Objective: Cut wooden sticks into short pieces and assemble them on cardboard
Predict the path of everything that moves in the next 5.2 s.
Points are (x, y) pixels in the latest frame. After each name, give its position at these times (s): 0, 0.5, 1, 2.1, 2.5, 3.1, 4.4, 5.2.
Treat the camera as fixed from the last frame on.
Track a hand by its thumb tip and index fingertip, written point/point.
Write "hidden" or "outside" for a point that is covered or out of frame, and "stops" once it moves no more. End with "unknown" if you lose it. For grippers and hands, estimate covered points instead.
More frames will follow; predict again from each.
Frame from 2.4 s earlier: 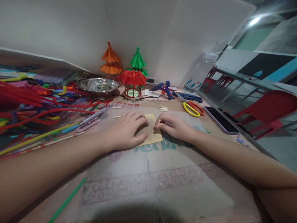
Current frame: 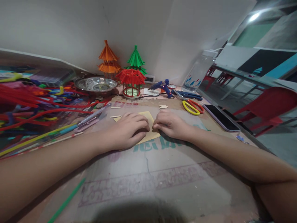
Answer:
short wooden stick: hidden hidden hidden (153, 124) (155, 119) (162, 108) hidden hidden
short wooden stick: (115, 116) (115, 116) (115, 116) (115, 116) (115, 116) hidden (151, 124) (154, 123)
left hand: (146, 133)/(148, 133) (146, 133)/(148, 134) (146, 133)/(148, 134) (146, 132)/(148, 133) (145, 132)/(150, 134) (130, 110)/(131, 112) (149, 124)/(145, 125) (140, 130)/(145, 127)
right hand: (153, 128)/(154, 132) (152, 130)/(153, 134) (152, 129)/(154, 133) (154, 123)/(155, 123) (156, 117)/(152, 116) (164, 108)/(165, 108) (150, 126)/(148, 128) (152, 118)/(154, 121)

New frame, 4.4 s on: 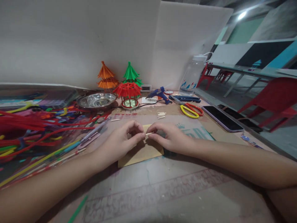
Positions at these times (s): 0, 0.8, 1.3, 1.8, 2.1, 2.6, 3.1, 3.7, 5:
scissors with yellow and red handles: (189, 110) (189, 110) (189, 110) (189, 110) (189, 110) (187, 108) (181, 113) (158, 130) (160, 133)
short wooden stick: (148, 134) (150, 133) (148, 141) (143, 128) (135, 118) (132, 113) (131, 111) (138, 119) (141, 126)
left hand: (146, 134)/(143, 135) (139, 140)/(144, 137) (147, 140)/(146, 139) (144, 129)/(145, 131) (141, 123)/(143, 118) (133, 116)/(138, 116) (133, 114)/(133, 116) (135, 123)/(141, 125) (135, 130)/(142, 132)
right hand: (148, 136)/(147, 138) (148, 128)/(151, 130) (147, 134)/(148, 138) (154, 122)/(152, 125) (182, 106)/(182, 101) (185, 110)/(185, 105) unknown

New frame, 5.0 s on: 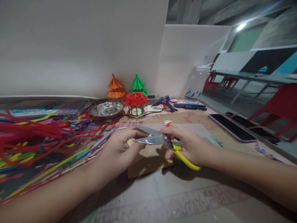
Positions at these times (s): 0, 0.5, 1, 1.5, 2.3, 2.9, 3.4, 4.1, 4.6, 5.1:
scissors with yellow and red handles: (170, 144) (170, 145) (170, 143) (171, 144) (171, 144) (171, 146) (175, 138) (171, 146) stops
left hand: (144, 139)/(151, 142) (142, 140)/(150, 142) (144, 140)/(151, 145) (147, 137)/(152, 140) (146, 139)/(151, 144) (142, 142)/(152, 145) (147, 137)/(151, 143) (147, 136)/(148, 146) (145, 140)/(151, 146) (143, 142)/(150, 148)
right hand: (162, 158)/(159, 136) (162, 158)/(158, 137) (162, 155)/(158, 139) (161, 155)/(158, 137) (162, 158)/(159, 138) (164, 159)/(157, 139) (162, 149)/(157, 135) (161, 161)/(157, 139) (161, 162)/(158, 139) (164, 160)/(160, 140)

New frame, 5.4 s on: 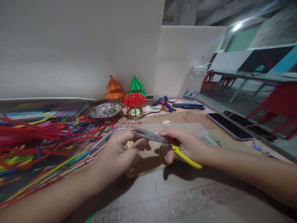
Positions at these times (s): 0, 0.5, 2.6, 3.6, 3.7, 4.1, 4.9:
scissors with yellow and red handles: (170, 145) (170, 146) (195, 116) stops
left hand: (142, 140)/(147, 149) (143, 142)/(147, 149) (142, 132)/(142, 134) (148, 141)/(148, 145) (149, 142)/(148, 146) (145, 152)/(147, 144) (150, 160)/(148, 146)

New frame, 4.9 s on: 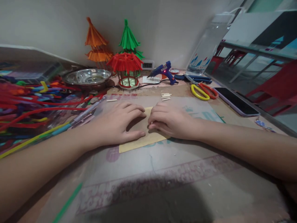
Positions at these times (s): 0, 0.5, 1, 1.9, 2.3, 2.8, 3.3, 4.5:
short wooden stick: hidden hidden hidden hidden hidden hidden (148, 123) (165, 96)
left hand: (145, 134)/(144, 121) (145, 134)/(146, 120) (145, 134)/(146, 119) (145, 133)/(145, 119) (146, 133)/(144, 119) (145, 133)/(144, 119) (145, 133)/(144, 120) (110, 101)/(112, 105)
right hand: (148, 125)/(151, 126) (150, 123)/(153, 127) (150, 124)/(153, 127) (150, 122)/(152, 124) (149, 121)/(151, 123) (149, 123)/(151, 125) (148, 119)/(150, 121) (169, 94)/(167, 94)

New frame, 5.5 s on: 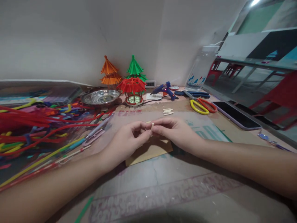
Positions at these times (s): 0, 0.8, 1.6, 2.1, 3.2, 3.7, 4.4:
scissors with yellow and red handles: (200, 105) (200, 105) (200, 105) (200, 105) (217, 71) (175, 118) (167, 129)
short wooden stick: (152, 126) (151, 128) (150, 130) hidden (123, 93) (131, 99) (135, 108)
left hand: (153, 130)/(151, 135) (148, 126)/(150, 128) (150, 131)/(149, 133) (148, 124)/(146, 127) (132, 100)/(132, 101) (136, 108)/(135, 111) (141, 115)/(141, 118)
right hand: (149, 130)/(146, 128) (147, 133)/(150, 135) (147, 137)/(149, 140) (171, 118)/(172, 122) (204, 71)/(211, 65) (166, 132)/(157, 119) (157, 143)/(149, 126)

